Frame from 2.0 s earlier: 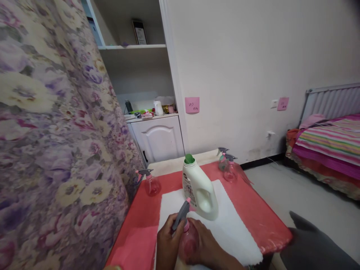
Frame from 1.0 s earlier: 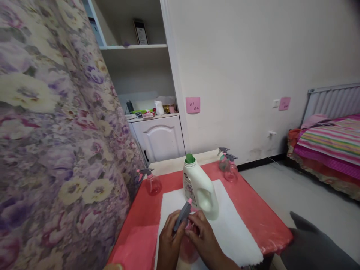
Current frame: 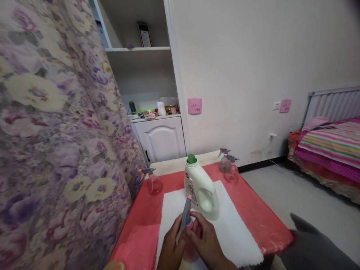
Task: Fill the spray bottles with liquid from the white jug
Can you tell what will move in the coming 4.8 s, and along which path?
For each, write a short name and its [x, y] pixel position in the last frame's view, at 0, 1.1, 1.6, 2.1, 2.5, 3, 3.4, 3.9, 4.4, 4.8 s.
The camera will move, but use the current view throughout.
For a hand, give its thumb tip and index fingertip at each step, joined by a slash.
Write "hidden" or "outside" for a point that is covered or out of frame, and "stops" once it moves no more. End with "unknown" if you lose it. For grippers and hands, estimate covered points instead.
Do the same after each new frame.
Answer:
left hand: [186, 230]/[187, 213] [189, 232]/[187, 216] [189, 230]/[185, 216] [189, 230]/[188, 218] [190, 227]/[188, 217] [190, 229]/[186, 214] [191, 225]/[188, 218] stops
right hand: [189, 231]/[187, 216] [191, 228]/[185, 223] [190, 227]/[186, 226] [189, 230]/[189, 222] [192, 230]/[185, 219] [186, 228]/[188, 222] [194, 240]/[192, 221] [192, 244]/[191, 226] stops

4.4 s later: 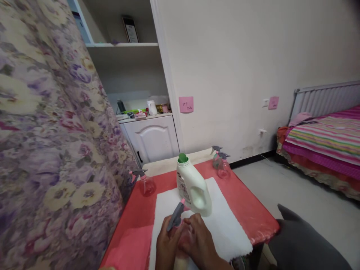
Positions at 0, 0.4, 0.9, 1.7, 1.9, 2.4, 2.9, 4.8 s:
left hand: [182, 223]/[178, 216] [182, 224]/[178, 217] [183, 224]/[180, 217] [182, 225]/[179, 217] [182, 225]/[178, 214] [182, 225]/[176, 215] [180, 224]/[176, 217] [182, 235]/[180, 219]

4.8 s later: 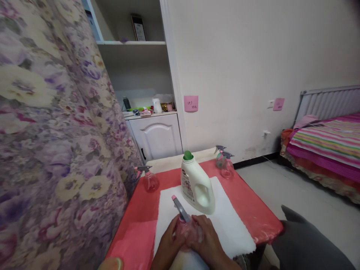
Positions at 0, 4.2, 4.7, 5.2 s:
pink spray bottle with grey trigger: [188, 230] [235, 180] stops
pink spray bottle: [151, 182] [155, 180] [160, 192] [167, 209]
grey and pink spray head with tube: [144, 169] [148, 167] [150, 177] [153, 193]
left hand: [186, 229]/[184, 214] [153, 184]/[150, 183] unknown

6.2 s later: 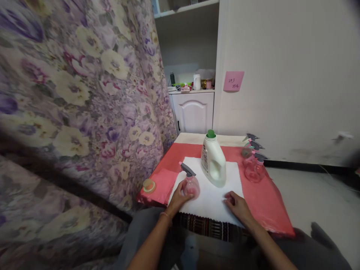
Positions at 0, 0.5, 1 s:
pink spray bottle: [191, 187] [202, 206] [205, 203]
grey and pink spray head with tube: [188, 170] [207, 191] [205, 188]
left hand: [193, 195]/[188, 179] [206, 219]/[201, 193] [206, 200]/[208, 190]
right hand: [225, 200]/[225, 199] [201, 217]/[204, 192] [201, 207]/[206, 190]

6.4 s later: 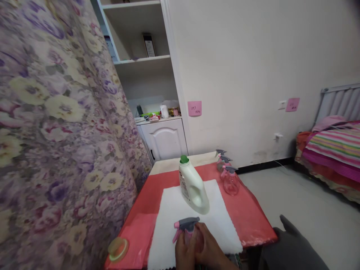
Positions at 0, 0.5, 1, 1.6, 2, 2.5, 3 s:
pink spray bottle: [195, 241] [194, 240] [194, 242] [188, 234] [185, 230] [188, 232] [188, 233]
grey and pink spray head with tube: [187, 224] [183, 219] [163, 214] [141, 212] [131, 214] [141, 225] [140, 224]
left hand: [194, 231]/[191, 225] [191, 224]/[189, 221] [174, 218]/[173, 211] [150, 215]/[151, 206] [139, 216]/[139, 211] [150, 222]/[151, 225] [150, 221]/[149, 227]

